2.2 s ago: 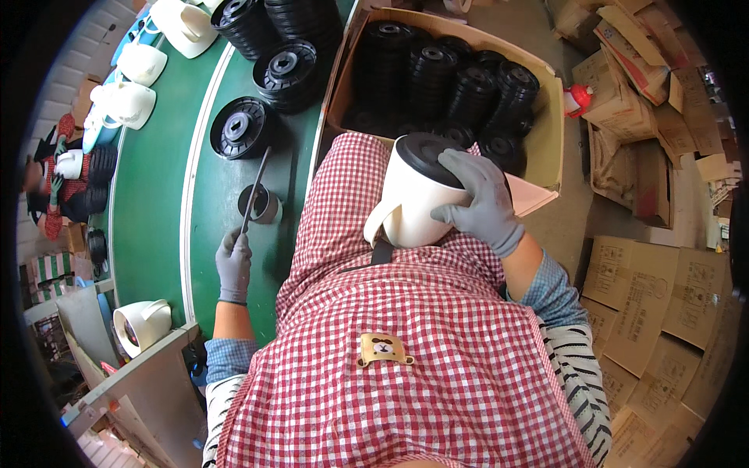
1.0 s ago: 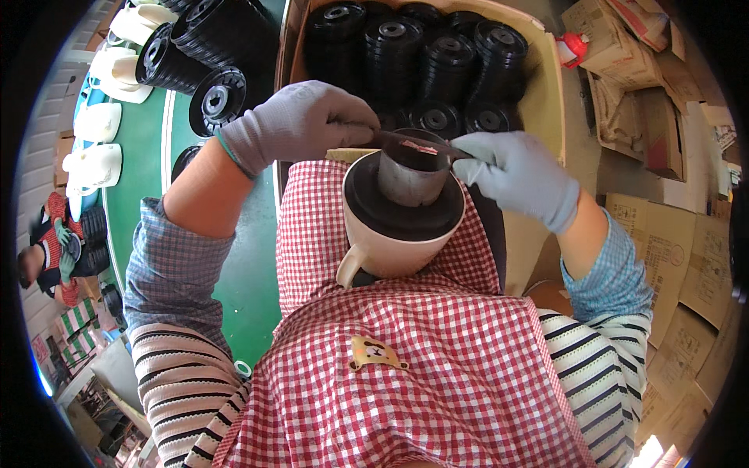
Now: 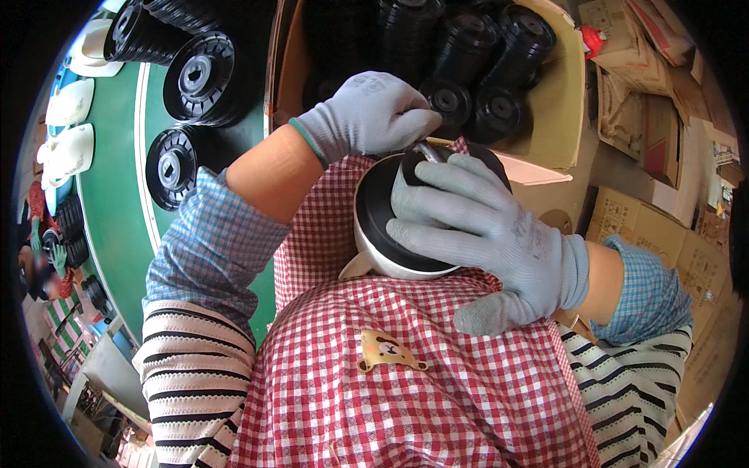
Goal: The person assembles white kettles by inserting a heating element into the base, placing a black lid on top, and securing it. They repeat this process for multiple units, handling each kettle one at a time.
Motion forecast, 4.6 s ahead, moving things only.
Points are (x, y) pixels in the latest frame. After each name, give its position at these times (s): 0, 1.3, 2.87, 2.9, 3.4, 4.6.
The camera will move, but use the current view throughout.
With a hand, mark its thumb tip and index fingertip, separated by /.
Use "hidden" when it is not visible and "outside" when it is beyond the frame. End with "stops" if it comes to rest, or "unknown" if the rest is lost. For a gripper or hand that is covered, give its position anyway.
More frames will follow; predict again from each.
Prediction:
white kettle with black base: (396, 228) (396, 228) (461, 140) (458, 140) (406, 229) (388, 293)
metal T-handle socket wrench: (424, 161) (433, 165) (205, 245) stops
left hand: (425, 122)/(419, 119) (496, 305)/(477, 282) (267, 242)/(260, 233) (266, 244)/(258, 232) (398, 299)/(320, 236) (364, 250)/(421, 213)
right hand: (455, 351)/(403, 230) (444, 105)/(415, 145) (544, 139)/(521, 118) (538, 140)/(514, 120) (476, 191)/(448, 170) (402, 303)/(418, 259)

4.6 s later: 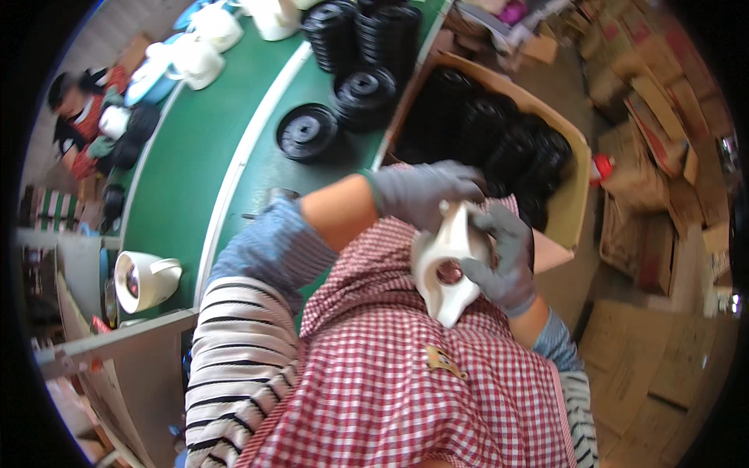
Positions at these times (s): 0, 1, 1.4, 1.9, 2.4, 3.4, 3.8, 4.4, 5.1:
white kettle with black base: (451, 260) (237, 53) (242, 45) stops
white kettle with floral print: (146, 281) (146, 281) (146, 281) (144, 274) (354, 212) (324, 231) (299, 227) (293, 223) (358, 212)
black round plastic base cap: (364, 88) (364, 88) (364, 88) (364, 88) (364, 88) (364, 88) (364, 88) (421, 127) (450, 290)
left hand: (442, 223)/(487, 198) (241, 49)/(225, 58) (194, 184)/(173, 173) (155, 269)/(143, 267) (335, 272)/(333, 253) (328, 211)/(355, 194) (291, 206)/(316, 188) (282, 199)/(311, 181) (325, 188)/(370, 179)
right hand: (462, 264)/(488, 213) (486, 235)/(484, 217) (466, 216)/(459, 199) (460, 215)/(451, 193) (396, 155)/(371, 145) (349, 179)/(324, 157) (388, 76)/(411, 64) (465, 114)/(455, 108) (455, 327)/(421, 263)

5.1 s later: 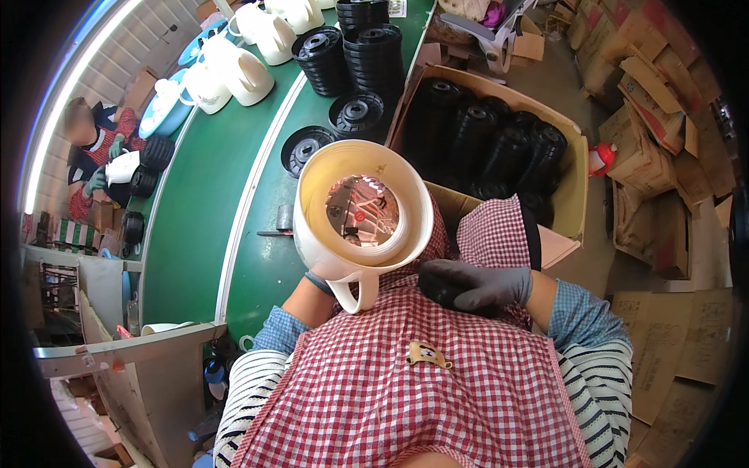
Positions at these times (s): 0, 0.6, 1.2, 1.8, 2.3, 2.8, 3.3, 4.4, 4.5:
white kettle with floral print: (360, 219) (380, 235) (390, 223) (403, 220) (413, 217) (430, 214) (451, 216) (480, 219) (477, 220)
black round plastic base cap: (451, 284) (446, 224) (466, 210) (483, 211) (490, 214) (502, 211) (521, 228) hidden hidden
left hand: (330, 200)/(370, 189) (364, 220)/(388, 201) (320, 189)/(370, 188) (320, 195)/(366, 190) (333, 180)/(387, 190) (354, 182)/(389, 188) (399, 202)/(400, 181) (460, 263)/(475, 219) (465, 261)/(471, 225)
right hand: (456, 318)/(424, 264) (457, 288)/(448, 180) (480, 225)/(463, 156) (468, 213)/(469, 149) (488, 192)/(472, 156) (494, 200)/(486, 156) (514, 200)/(497, 170) (495, 227)/(509, 174) (469, 264)/(481, 217)

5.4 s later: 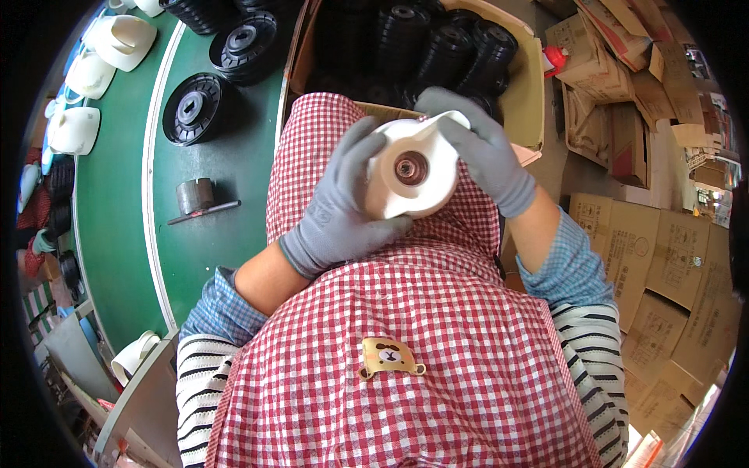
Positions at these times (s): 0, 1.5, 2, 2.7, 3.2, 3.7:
white kettle with floral print: (413, 170) (408, 193) (398, 172) (441, 109) (410, 184) (423, 170)
black round plastic base cap: hidden hidden hidden (519, 57) (421, 152) (430, 143)
left hand: (400, 219)/(384, 145) (409, 166)/(407, 108) (382, 123)/(379, 92) (375, 159)/(376, 106) (182, 215)/(169, 187) (194, 222)/(190, 210)
right hand: (445, 125)/(431, 102) (415, 167)/(400, 85) (405, 146)/(412, 76) (537, 89)/(505, 66) (452, 147)/(451, 138) (436, 94)/(426, 67)

